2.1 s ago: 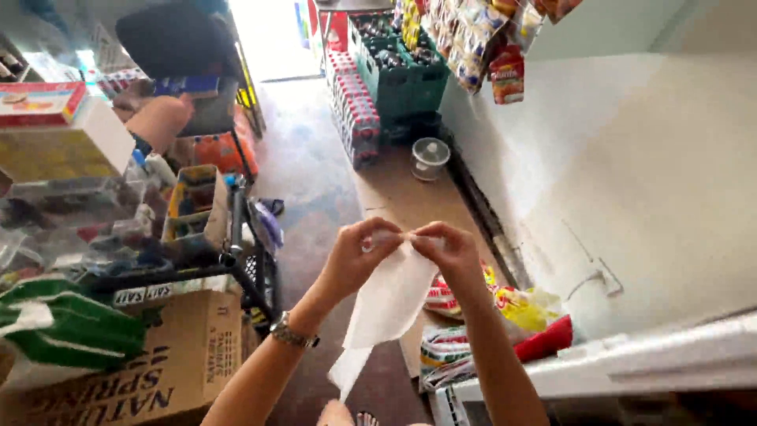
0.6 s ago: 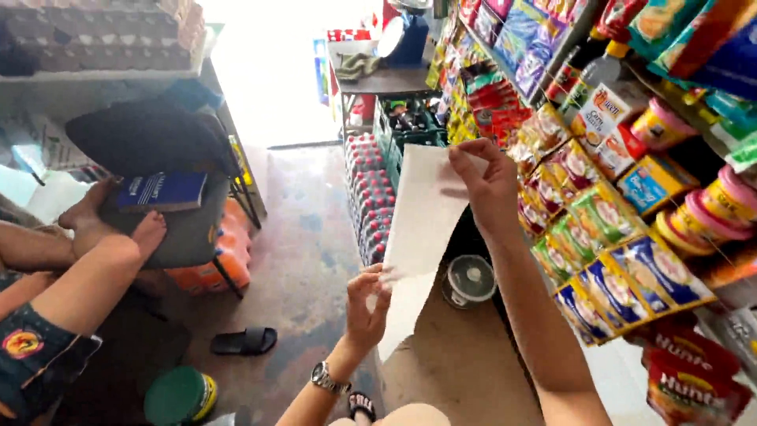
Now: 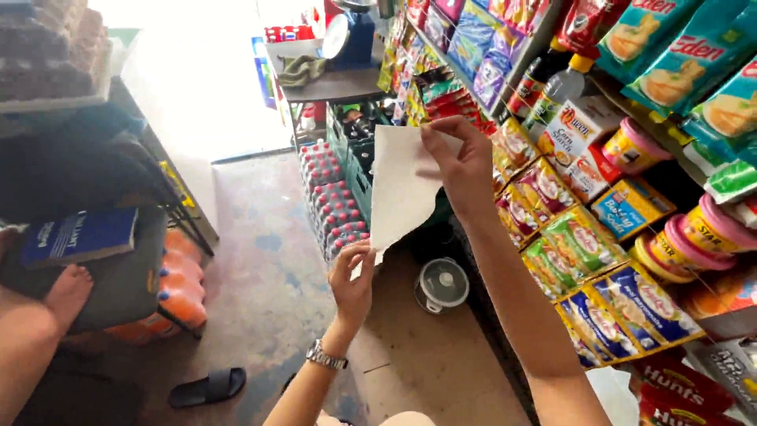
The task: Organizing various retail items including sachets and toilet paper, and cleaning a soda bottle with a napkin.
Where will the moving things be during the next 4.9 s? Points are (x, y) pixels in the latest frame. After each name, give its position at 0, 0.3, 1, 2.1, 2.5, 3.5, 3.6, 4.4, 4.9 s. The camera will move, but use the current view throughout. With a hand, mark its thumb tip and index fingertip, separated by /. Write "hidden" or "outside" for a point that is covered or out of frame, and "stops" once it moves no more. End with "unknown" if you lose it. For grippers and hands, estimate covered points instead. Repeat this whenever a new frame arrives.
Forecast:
white paper napkin: (402, 183) (404, 150) (325, 172) (301, 153) (304, 148) (273, 145) (266, 151) (260, 135) (205, 49)
left hand: (372, 250)/(369, 246) (384, 212)/(367, 198) (324, 136)/(329, 122) (280, 128)/(290, 114) (286, 113)/(299, 117) (263, 109)/(277, 114) (257, 110)/(270, 110) (251, 135)/(256, 143) (211, 63)/(208, 66)
right hand: (424, 128)/(423, 133) (421, 84)/(422, 92) (387, 157)/(382, 146) (322, 128)/(323, 126) (326, 124)/(329, 121) (286, 115)/(301, 112) (278, 119)/(288, 122) (264, 121)/(267, 130) (292, 64)/(286, 69)

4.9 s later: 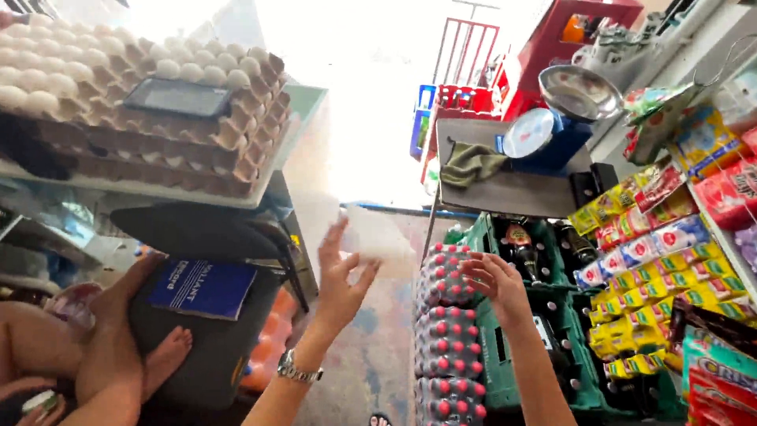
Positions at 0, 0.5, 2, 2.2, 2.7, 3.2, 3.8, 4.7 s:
white paper napkin: (376, 239) (336, 243) (436, 37) (426, 43) (353, 30) (254, 8) (315, 18) (347, 7)
left hand: (377, 264)/(371, 262) (330, 239)/(332, 238) (430, 19)/(430, 28) (422, 23)/(422, 31) (350, 21)/(347, 25) (250, 3)/(249, 14) outside/(297, 18) outside
right hand: (484, 259)/(471, 256) (507, 258)/(498, 254) (447, 25)/(449, 37) (435, 27)/(438, 35) (358, 16)/(358, 23) outside/(262, 8) (315, 9)/(302, 8) (360, 28)/(363, 32)

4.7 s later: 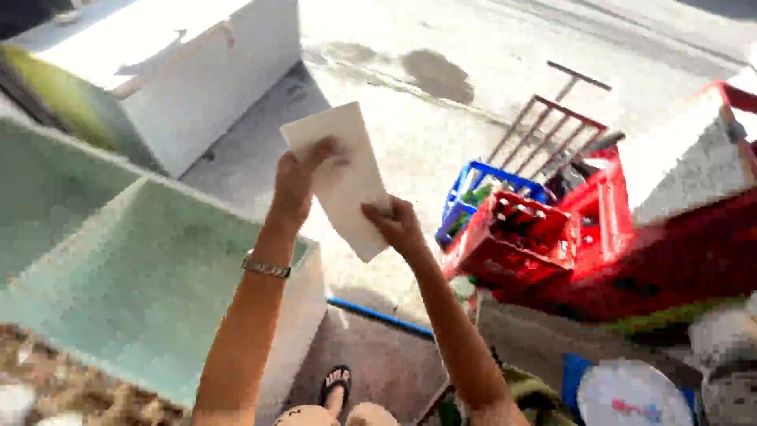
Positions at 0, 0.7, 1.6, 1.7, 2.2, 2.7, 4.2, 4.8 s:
white paper napkin: (343, 178) (494, 220) (471, 246) (456, 249) (448, 299) (461, 283) (440, 296) (440, 299)
left hand: (335, 142)/(334, 146) (491, 187)/(485, 193) (487, 223)/(477, 229) (470, 226)/(463, 232) (447, 275)/(445, 280) (454, 282)/(453, 287) (434, 285)/(436, 290) (438, 286)/(439, 291)
right hand: (363, 212)/(367, 215) (513, 246)/(508, 251) (459, 268)/(457, 267) (445, 268)/(443, 268) (448, 319)/(448, 323) (477, 285)/(488, 299) (459, 298)/(450, 305) (463, 312)/(458, 313)

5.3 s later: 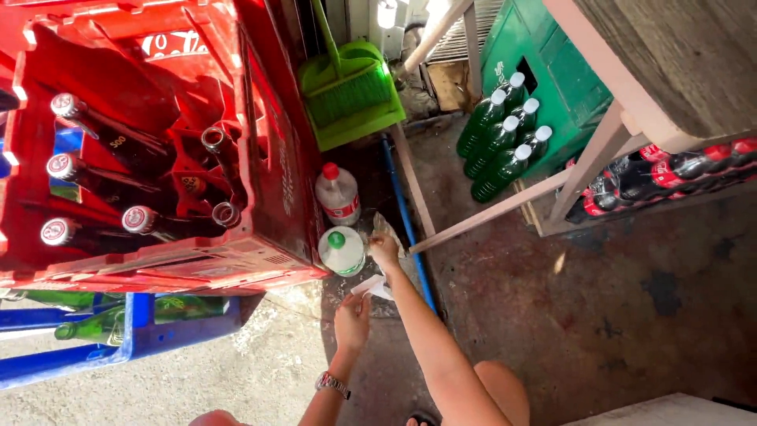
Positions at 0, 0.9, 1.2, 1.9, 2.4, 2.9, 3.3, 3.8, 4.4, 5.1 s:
white paper napkin: (374, 285) (356, 269) (351, 266) (369, 330) (277, 333) (333, 308) (346, 320) (299, 326) (327, 331) (505, 219)
left hand: (367, 295)/(370, 292) (330, 272)/(338, 260) (281, 276)/(309, 248) (345, 327)/(357, 320) (271, 335)/(270, 329) (308, 300)/(316, 304) (326, 303)/(342, 305) (295, 325)/(298, 318) (322, 325)/(320, 317) (521, 200)/(473, 176)
right hand: (370, 241)/(369, 243) (418, 261)/(381, 267) (387, 273)/(387, 276) (373, 337)/(371, 327) (362, 345)/(358, 336) (345, 304)/(344, 300) (350, 324)/(361, 313) (395, 225)/(393, 225) (428, 235)/(424, 241) (603, 239)/(604, 243)

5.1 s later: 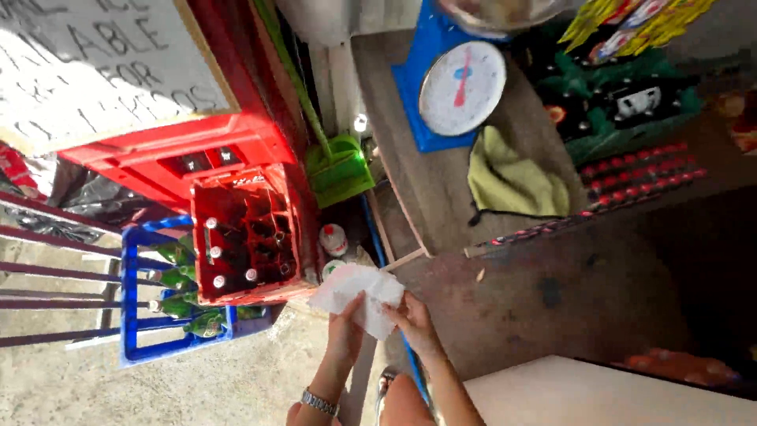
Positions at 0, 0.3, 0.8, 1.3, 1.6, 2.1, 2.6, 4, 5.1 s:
white paper napkin: (361, 297) (460, 264) (635, 193) outside outside outside outside outside outside
left hand: (361, 294)/(357, 280) (455, 259)/(447, 242) (668, 184)/(626, 183) outside outside outside outside outside outside
right hand: (383, 303)/(389, 302) (495, 273)/(491, 258) (682, 210)/(646, 201) outside outside outside outside outside outside

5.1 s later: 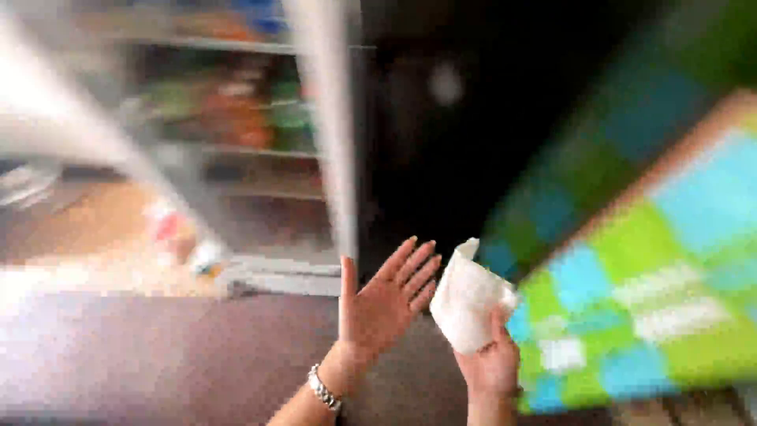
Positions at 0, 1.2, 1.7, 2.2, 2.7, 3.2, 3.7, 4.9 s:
white paper napkin: (471, 299) outside outside outside outside outside outside outside
left hand: (345, 253)/(414, 240) outside outside outside outside outside outside outside
right hand: (495, 310)/(478, 283) outside outside outside outside outside outside outside

